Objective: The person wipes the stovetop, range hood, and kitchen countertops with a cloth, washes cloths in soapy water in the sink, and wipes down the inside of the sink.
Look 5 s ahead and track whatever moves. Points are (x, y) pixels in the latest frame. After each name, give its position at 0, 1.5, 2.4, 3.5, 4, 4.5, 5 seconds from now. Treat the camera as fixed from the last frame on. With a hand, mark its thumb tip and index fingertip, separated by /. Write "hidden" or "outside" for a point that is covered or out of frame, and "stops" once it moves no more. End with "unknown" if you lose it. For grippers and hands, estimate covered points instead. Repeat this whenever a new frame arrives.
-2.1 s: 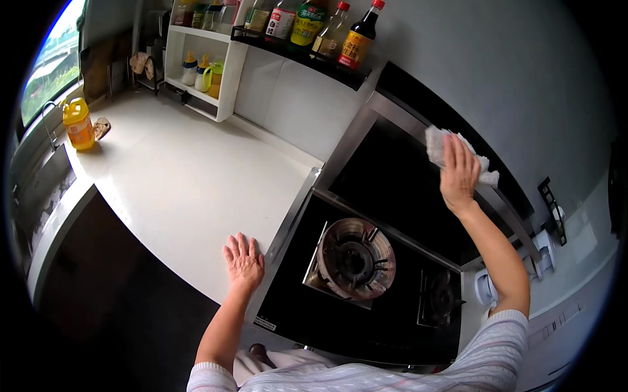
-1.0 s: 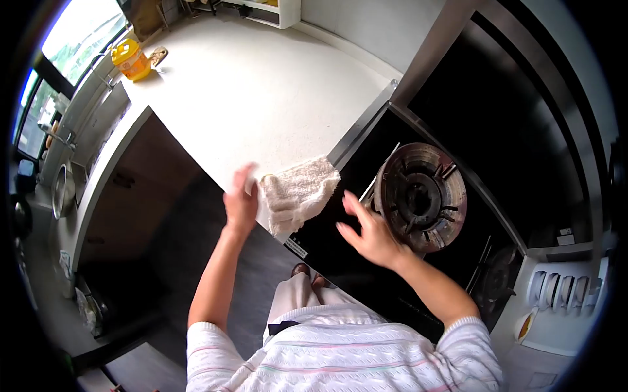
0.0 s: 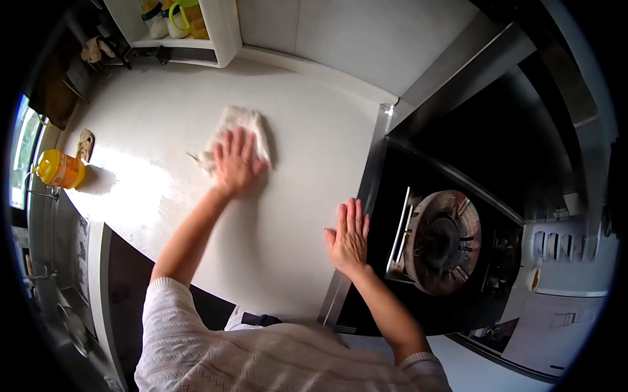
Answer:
white cloth: (238, 140) (153, 210) (132, 233) (178, 226) (92, 192) (93, 200) (91, 171)
yellow detergent pump bottle: (61, 170) (61, 170) (61, 170) (61, 170) (61, 170) (64, 152) (134, 103)
left hand: (262, 160)/(252, 134) (162, 215)/(149, 198) (134, 239)/(127, 226) (195, 247)/(186, 224) (94, 193)/(92, 180) (98, 207)/(94, 192) (94, 173)/(92, 160)
right hand: (329, 230)/(345, 205) (333, 224)/(346, 201) (332, 221)/(344, 200) (337, 223)/(347, 200) (75, 138)/(76, 125) (48, 141)/(49, 136) (124, 83)/(125, 76)

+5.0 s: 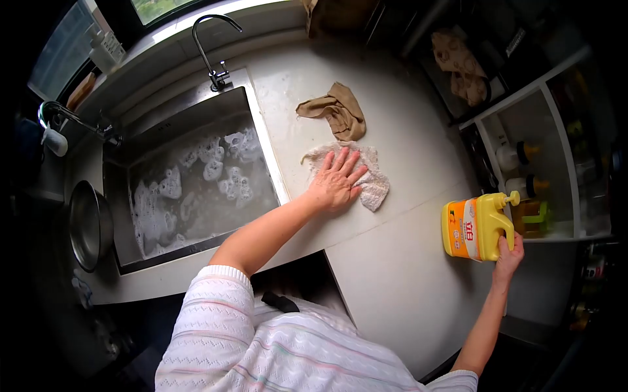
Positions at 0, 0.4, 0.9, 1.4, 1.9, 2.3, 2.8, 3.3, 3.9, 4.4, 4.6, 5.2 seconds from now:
white cloth: (351, 172) (280, 122) (276, 123) (345, 90) (287, 84) (243, 83) (355, 125) (257, 89) (261, 71) (281, 131) (294, 190) (183, 261)
brown cloth: (337, 110) (337, 110) (318, 97) (401, 126) (403, 125) (403, 124) (404, 123) (402, 123) (403, 124) (403, 122) (393, 124) (303, 186)
left hand: (360, 186)/(364, 164) (284, 132)/(282, 114) (278, 145)/(277, 127) (362, 100)/(362, 86) (335, 50)/(335, 38) (246, 79)/(239, 79) (368, 134)/(369, 118) (267, 100)/(255, 87) (267, 77)/(259, 63) (288, 150)/(281, 127) (308, 210)/(303, 183) (196, 279)/(188, 258)
right hand: (503, 236)/(506, 230) (521, 232)/(527, 223) (318, 115)/(317, 106) (404, 143)/(407, 131) (404, 140)/(407, 127) (405, 142)/(409, 129) (405, 143)/(408, 129) (405, 143)/(410, 131) (404, 143)/(409, 130) (404, 141)/(409, 129) (391, 144)/(394, 133) (302, 216)/(297, 200)

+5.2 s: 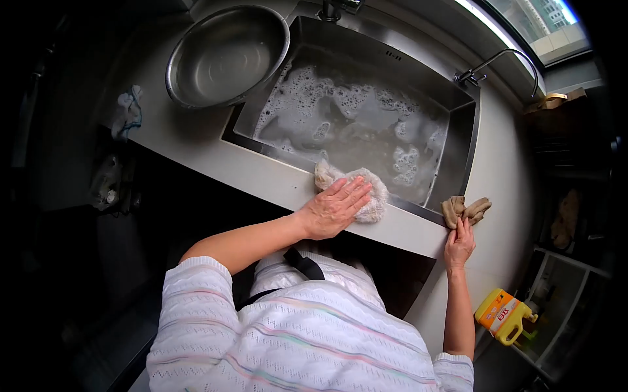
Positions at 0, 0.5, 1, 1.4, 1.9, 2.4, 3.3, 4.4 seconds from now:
white cloth: (353, 191) (258, 125) (330, 96) (332, 130) (357, 124) (333, 136) hidden hidden
brown cloth: (464, 211) (373, 164) (390, 130) (389, 146) (363, 142) (345, 111) (380, 126) (408, 148)
left hand: (352, 218)/(368, 195) (274, 130)/(274, 118) (328, 97)/(326, 84) (328, 119)/(327, 113) (354, 115)/(358, 109) (343, 102)/(354, 115) (374, 130)/(378, 119) (403, 150)/(406, 143)
right hand: (454, 230)/(459, 217) (383, 161)/(381, 165) (399, 129)/(406, 129) (397, 140)/(397, 141) (362, 133)/(362, 127) (339, 114)/(342, 110) (382, 121)/(377, 125) (420, 130)/(413, 122)

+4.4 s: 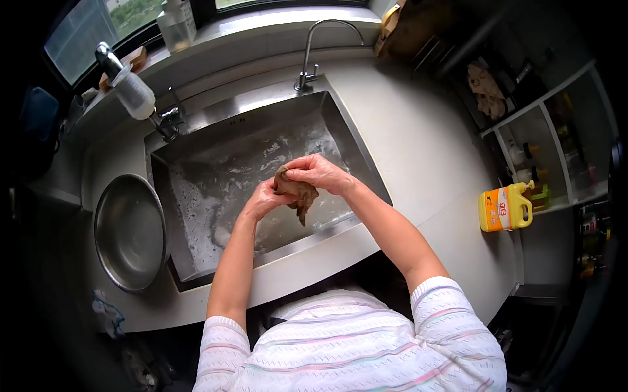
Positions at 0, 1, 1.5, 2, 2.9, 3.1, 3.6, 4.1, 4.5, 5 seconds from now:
brown cloth: (297, 192) (326, 173) (312, 186) (309, 198) (316, 197) (315, 199) (312, 198) (320, 195) (332, 158) (319, 167)
yellow detergent pump bottle: (504, 209) (496, 189) (440, 136) stops
left hand: (295, 196)/(296, 186) (323, 156)/(325, 159) (299, 164)/(311, 162) (288, 177)/(300, 173) (299, 179)/(308, 175) (297, 180)/(306, 176) (293, 181)/(302, 178) (304, 178)/(311, 174) (314, 145)/(323, 135) (298, 159)/(303, 153)
right hand: (290, 175)/(283, 170) (514, 183)/(514, 174) (465, 125)/(464, 115) (489, 142)/(489, 138) (507, 171)/(506, 175) (510, 173)/(509, 177) (488, 148)/(489, 145) (486, 148)/(487, 145) (451, 183)/(442, 188) (337, 152)/(331, 158)

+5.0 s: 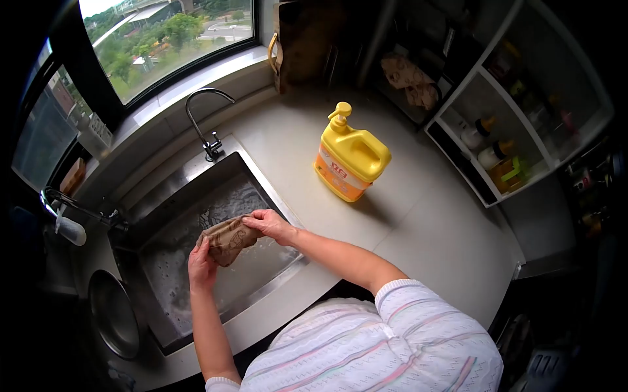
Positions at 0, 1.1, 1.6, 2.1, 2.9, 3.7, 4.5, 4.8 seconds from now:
brown cloth: (230, 239) (238, 206) (321, 154) (284, 205) (202, 271) (222, 260) (216, 253) (218, 259)
left hand: (206, 239)/(213, 230) (216, 195)/(237, 182) (298, 134)/(324, 126) (257, 181)/(284, 177) (194, 251)/(205, 251) (199, 247)/(210, 246) (199, 252)/(204, 249) (205, 256)/(211, 260)
right hand: (242, 221)/(242, 225) (305, 79)/(306, 79) (311, 105)/(315, 115) (253, 176)/(250, 167) (192, 252)/(202, 255) (210, 239)/(219, 238) (219, 235)/(216, 235) (196, 259)/(203, 259)

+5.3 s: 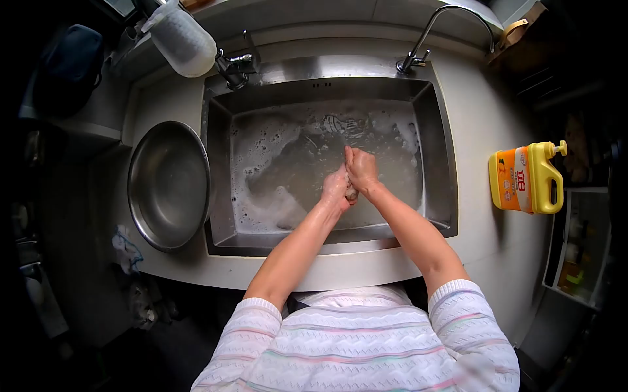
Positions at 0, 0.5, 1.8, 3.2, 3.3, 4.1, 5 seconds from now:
brown cloth: (351, 191) (348, 187) (348, 188) hidden hidden (349, 174) hidden
left hand: (347, 162)/(348, 175) (338, 161)/(337, 164) (338, 158)/(346, 168) (334, 160)/(344, 170) (327, 161)/(338, 171) (330, 162)/(333, 159) (338, 165)/(343, 179)
right hand: (343, 147)/(346, 159) (354, 186)/(356, 193) (349, 155)/(355, 164) (335, 159)/(341, 169) (332, 164)/(338, 173) (362, 161)/(363, 165) (333, 170)/(339, 177)

